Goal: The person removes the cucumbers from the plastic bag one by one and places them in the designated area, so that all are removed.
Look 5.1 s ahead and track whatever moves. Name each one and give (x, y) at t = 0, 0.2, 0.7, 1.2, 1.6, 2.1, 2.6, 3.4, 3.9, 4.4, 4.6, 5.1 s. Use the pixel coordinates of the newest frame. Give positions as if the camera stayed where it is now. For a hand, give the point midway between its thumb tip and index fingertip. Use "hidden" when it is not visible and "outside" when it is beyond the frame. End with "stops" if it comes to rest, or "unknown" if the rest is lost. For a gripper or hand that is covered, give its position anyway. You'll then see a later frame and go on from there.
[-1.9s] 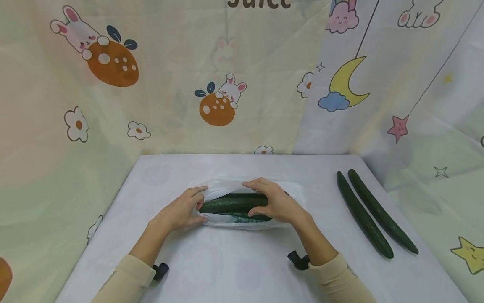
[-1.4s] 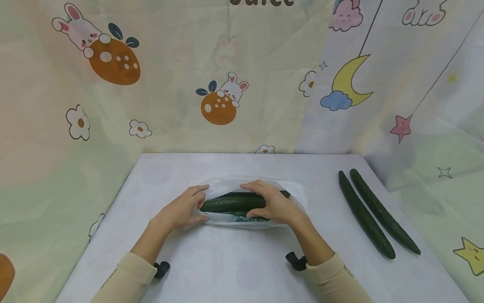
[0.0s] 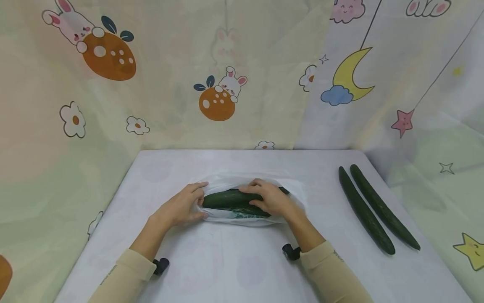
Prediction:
green cucumber: (246, 197) (247, 196) (247, 190) (241, 180) (243, 167) (263, 157) (291, 160) (311, 168) (320, 177) (329, 185) (332, 187) (342, 188)
left hand: (203, 213) (204, 213) (204, 213) (207, 213) (206, 214) (209, 210) (209, 208) (210, 205) unknown
right hand: (246, 198) (247, 197) (248, 193) (246, 184) (245, 169) (263, 157) (290, 156) (311, 165) (319, 174) (329, 180) (333, 181) (343, 183)

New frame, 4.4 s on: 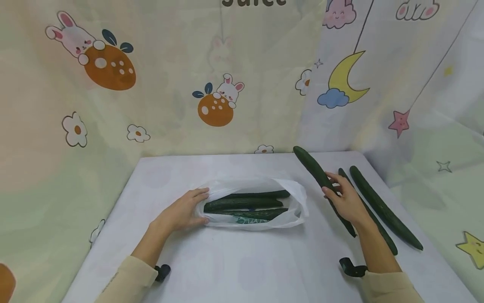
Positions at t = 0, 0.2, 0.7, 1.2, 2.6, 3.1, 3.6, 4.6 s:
green cucumber: (327, 187) (330, 188) (341, 190) (345, 196) (344, 201) stops
right hand: (328, 181) (332, 183) (342, 184) (345, 189) (341, 194) (339, 189) (335, 185) (320, 181)

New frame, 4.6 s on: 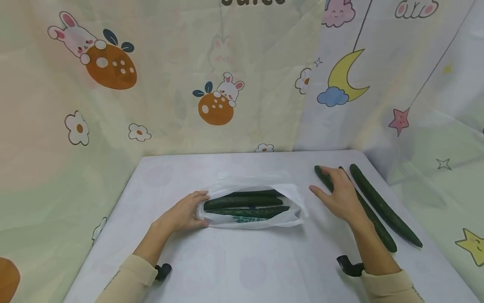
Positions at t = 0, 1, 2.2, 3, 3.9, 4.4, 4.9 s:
thick green cucumber: (247, 211) (247, 211) (247, 211) (246, 215) (243, 210) (239, 208) (237, 202)
left hand: (209, 211) (203, 223) (201, 223) (201, 224) (201, 224) (203, 211) (201, 224)
right hand: (320, 179) (271, 176) (241, 206) (239, 216) (231, 213) (227, 211) (225, 204)

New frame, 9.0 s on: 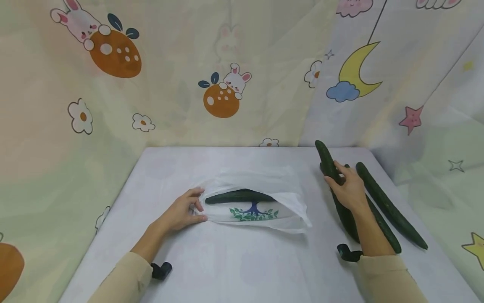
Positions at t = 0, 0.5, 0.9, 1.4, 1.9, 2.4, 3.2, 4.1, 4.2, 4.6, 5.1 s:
thick green cucumber: (337, 189) (336, 192) (337, 196) (340, 197) (342, 204) stops
right hand: (334, 170) (330, 178) (331, 181) (330, 180) (321, 174) (312, 169) (279, 174) (241, 193) (239, 196) (236, 201) (239, 205)

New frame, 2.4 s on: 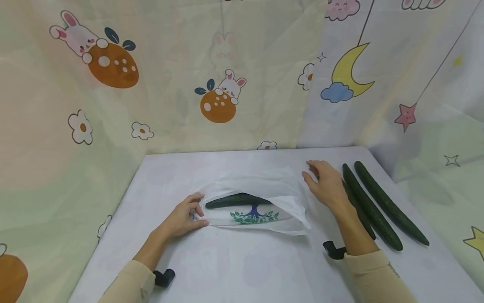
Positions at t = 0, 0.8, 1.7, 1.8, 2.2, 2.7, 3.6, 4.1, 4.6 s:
right hand: (309, 169) (276, 175) (240, 196) (238, 199) (236, 203) (239, 208) (237, 209) (234, 204) (231, 199)

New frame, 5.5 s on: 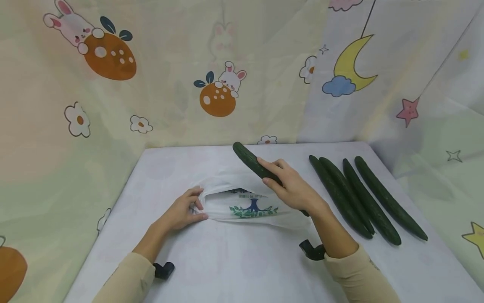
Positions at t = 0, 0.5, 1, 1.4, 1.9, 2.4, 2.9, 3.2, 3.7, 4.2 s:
tapered green cucumber: (271, 177) (295, 173) (308, 181) (315, 188) (318, 194) (318, 195) (319, 198) (304, 183) stops
right hand: (264, 170) (289, 162) (304, 169) (312, 176) (314, 181) (317, 183) (315, 184) (312, 181) (302, 174) (282, 170)

